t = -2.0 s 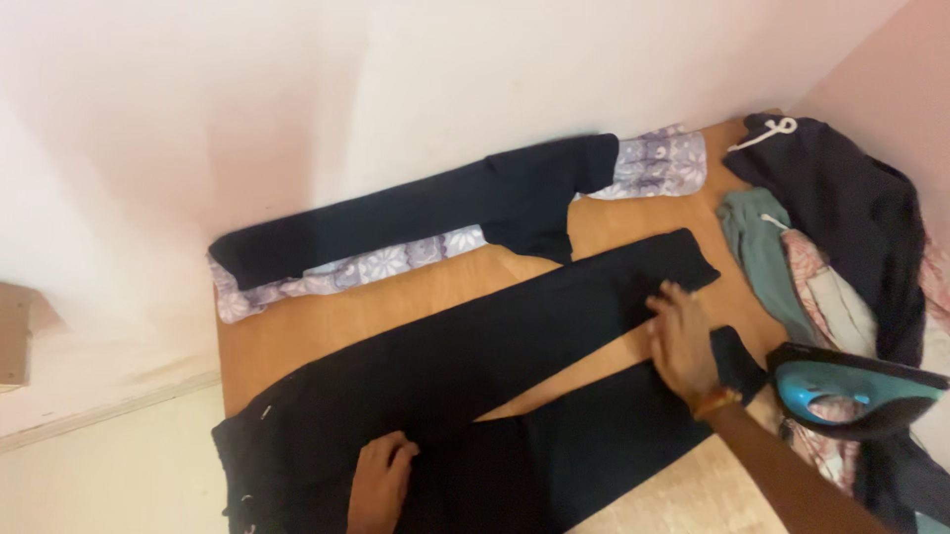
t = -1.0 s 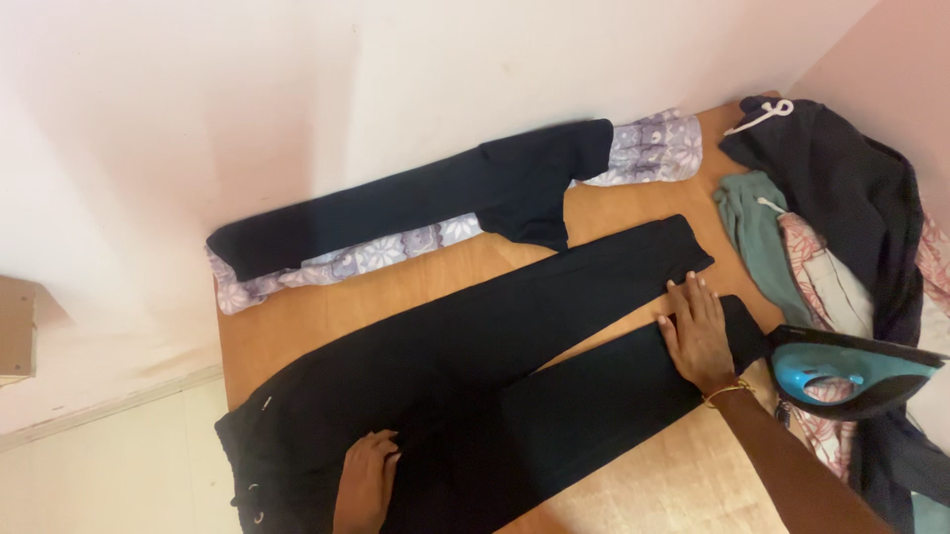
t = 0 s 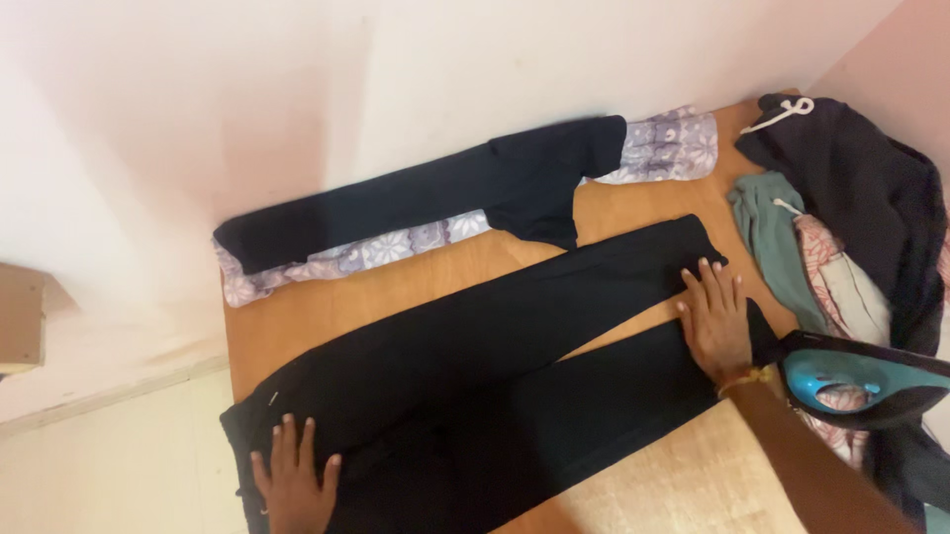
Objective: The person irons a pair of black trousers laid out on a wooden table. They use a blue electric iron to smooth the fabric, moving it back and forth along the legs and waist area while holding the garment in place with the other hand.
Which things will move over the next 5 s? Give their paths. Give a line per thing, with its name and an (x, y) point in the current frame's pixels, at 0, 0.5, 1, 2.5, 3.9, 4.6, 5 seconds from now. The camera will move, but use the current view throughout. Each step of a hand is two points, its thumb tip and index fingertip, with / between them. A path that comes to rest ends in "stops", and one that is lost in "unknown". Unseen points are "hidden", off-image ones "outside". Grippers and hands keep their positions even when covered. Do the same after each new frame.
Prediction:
blue electric iron: (858, 381) (858, 381) (695, 324) (504, 337) (624, 257) (467, 313) (624, 266)
left hand: (336, 454)/(308, 418) (384, 460)/(383, 431) (384, 401)/(387, 383) (379, 379)/(368, 344) (377, 383)/(364, 344) (371, 380)/(345, 343) (377, 379)/(349, 342)
right hand: (679, 301)/(687, 269) (790, 418)/(849, 425) (682, 317)/(689, 298) (473, 367)/(502, 341) (594, 250)/(613, 237) (427, 324)/(458, 309) (598, 268)/(611, 256)

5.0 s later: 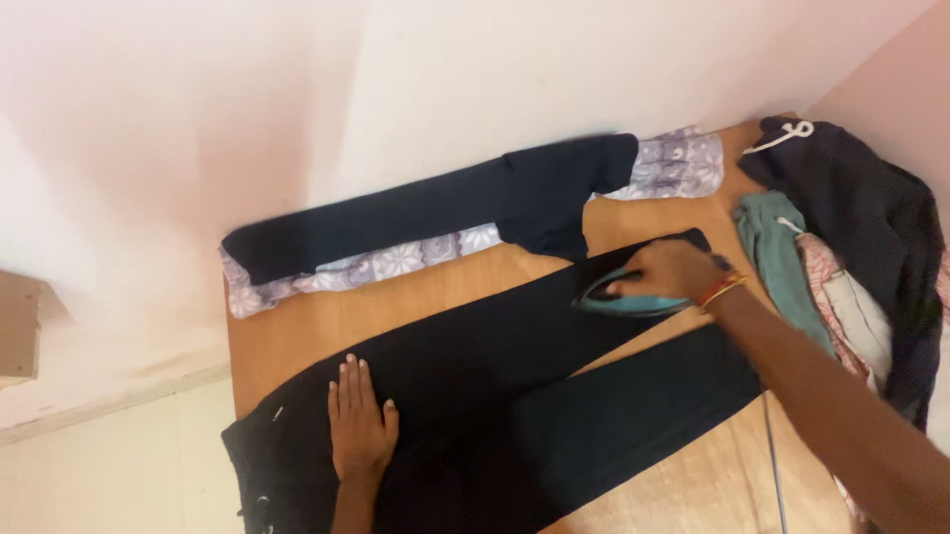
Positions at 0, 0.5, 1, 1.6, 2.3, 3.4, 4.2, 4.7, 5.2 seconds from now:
blue electric iron: (641, 291) (507, 359) (683, 312) (665, 299) (672, 295) (676, 279) (711, 260) (711, 260) (569, 311)
left hand: (387, 399)/(359, 361) (383, 399)/(357, 360) (392, 393)/(365, 354) (618, 307)/(603, 262) (624, 314)/(607, 265) (624, 315)/(610, 268) (621, 313)/(607, 265) (621, 314)/(605, 265) (458, 364)/(459, 329)
right hand: (612, 291)/(623, 280) (460, 384)/(486, 358) (666, 273)/(683, 299) (663, 270)/(685, 282) (663, 263)/(682, 276) (671, 241)/(690, 258) (707, 226)/(727, 238) (706, 217)/(730, 230) (557, 313)/(575, 301)

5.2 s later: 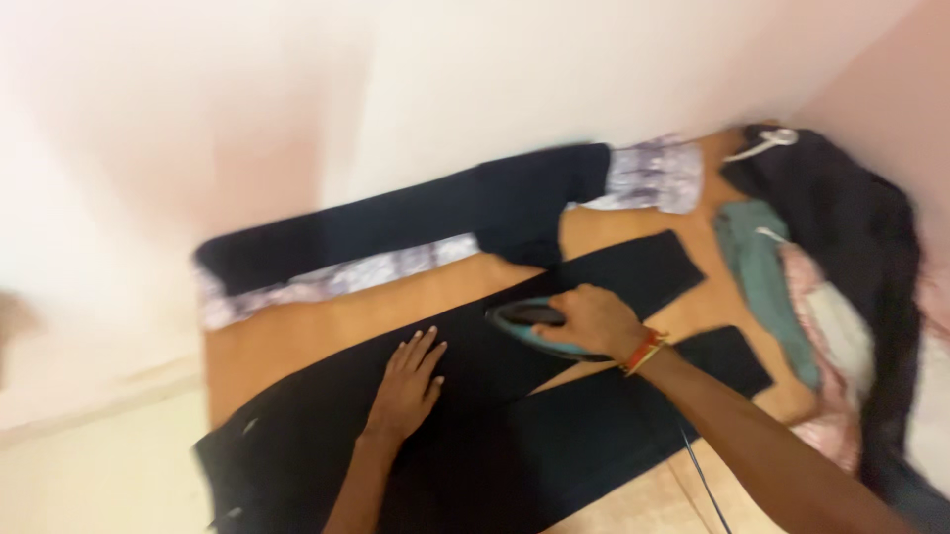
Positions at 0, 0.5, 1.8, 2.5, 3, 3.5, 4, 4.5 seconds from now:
blue electric iron: (549, 328) (386, 377) (468, 388) (403, 416) (418, 414) (467, 399) (426, 400) (454, 354)
left hand: (439, 378)/(442, 343) (299, 456)/(285, 418) (283, 467)/(266, 426) stops
right hand: (536, 330)/(556, 318) (363, 386)/(385, 362) (461, 404)/(484, 385) (404, 440)/(423, 411) (417, 446)/(439, 410) (465, 423)/(480, 394) (412, 416)/(434, 395) (434, 360)/(458, 347)

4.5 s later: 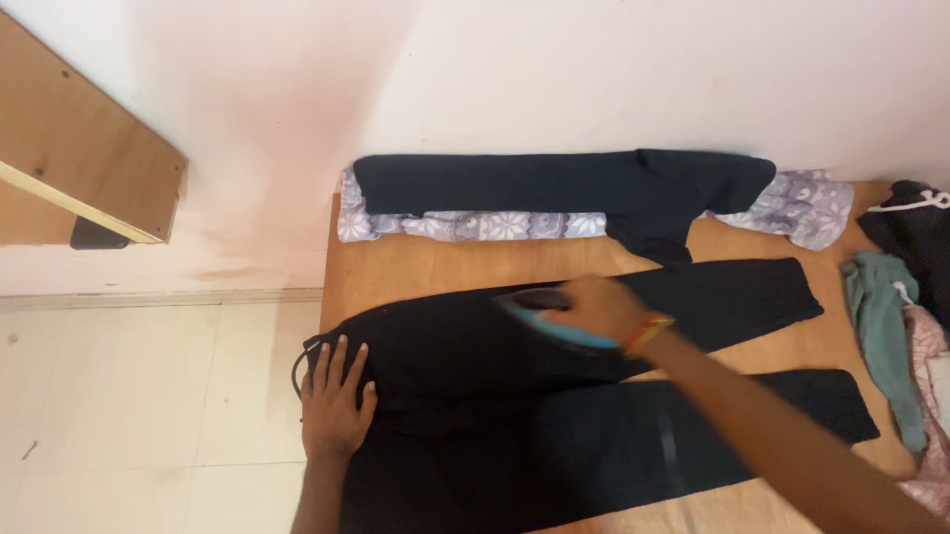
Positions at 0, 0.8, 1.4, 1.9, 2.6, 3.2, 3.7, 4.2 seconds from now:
blue electric iron: (561, 319) (440, 350) (427, 358) (794, 497) (901, 525) (458, 515) (415, 481) (411, 479)
left hand: (370, 383)/(362, 347) (363, 385)/(342, 345) (362, 380)/(348, 341) (359, 371)/(345, 335) (378, 448)/(349, 417) (349, 499)/(321, 466) stops
right hand: (544, 319)/(562, 314) (419, 365)/(439, 338) (408, 364)/(438, 343) (798, 496)/(808, 497) outside (447, 526)/(467, 504) (389, 486)/(419, 464) (388, 495)/(416, 470)

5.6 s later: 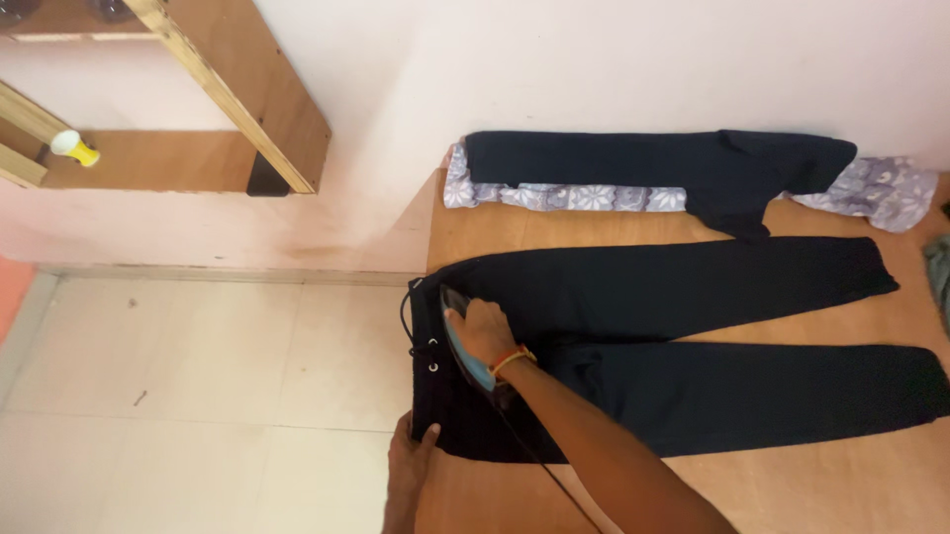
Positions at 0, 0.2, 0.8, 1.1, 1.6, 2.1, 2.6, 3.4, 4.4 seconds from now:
blue electric iron: (472, 344) (470, 350) (456, 325) (442, 432) (458, 350) (502, 318) (780, 487) outside outside
black trousers: (646, 344) (646, 344) (646, 344) (646, 344) (646, 344) (646, 344) (646, 344) (646, 344) (654, 224)
left hand: (436, 423)/(420, 408) (434, 423)/(416, 409) (432, 426)/(416, 405) (415, 439)/(407, 415) (424, 430)/(412, 390) (468, 362)/(459, 329) (465, 358)/(458, 327) (527, 409)/(499, 382) (582, 249)/(548, 211)
right hand: (447, 311)/(469, 320) (445, 325)/(468, 327) (435, 296)/(452, 308) (427, 408)/(447, 405) (436, 327)/(453, 335) (478, 292)/(497, 302) (760, 448)/(757, 445) outside (758, 235)/(815, 216)

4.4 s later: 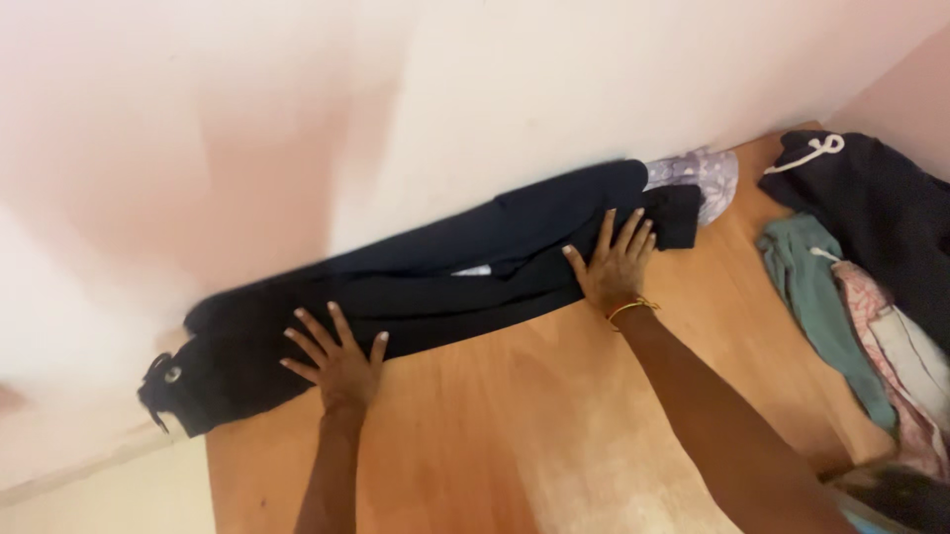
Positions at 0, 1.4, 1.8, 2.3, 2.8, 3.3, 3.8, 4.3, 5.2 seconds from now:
dark grey trousers with white drawstring: (883, 208) hidden (585, 465) (484, 460) (489, 486) (462, 403) (477, 401) (448, 438) (474, 433)
left hand: (384, 334)/(328, 305) (456, 449)/(423, 412) (399, 460)/(428, 442) (307, 492)/(309, 491) outside/(328, 522) (406, 425)/(388, 385) (517, 466)/(507, 446) (456, 500)/(436, 505) (573, 483)/(547, 428)

